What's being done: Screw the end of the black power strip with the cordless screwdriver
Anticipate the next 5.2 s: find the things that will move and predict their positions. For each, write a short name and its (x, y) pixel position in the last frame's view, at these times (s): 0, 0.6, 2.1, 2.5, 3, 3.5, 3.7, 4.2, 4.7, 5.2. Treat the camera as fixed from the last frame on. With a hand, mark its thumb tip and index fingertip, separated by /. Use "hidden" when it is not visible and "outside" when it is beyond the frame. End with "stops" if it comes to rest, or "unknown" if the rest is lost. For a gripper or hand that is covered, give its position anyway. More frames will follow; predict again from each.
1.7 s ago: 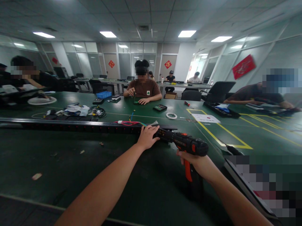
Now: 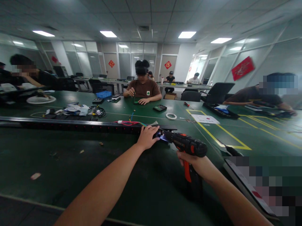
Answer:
right hand: (177, 153)/(183, 162) (179, 153)/(176, 151) (177, 153)/(180, 159) (177, 154)/(181, 160) (177, 153)/(181, 161) (177, 153)/(179, 158) (178, 154)/(176, 151) (177, 153)/(179, 156) stops

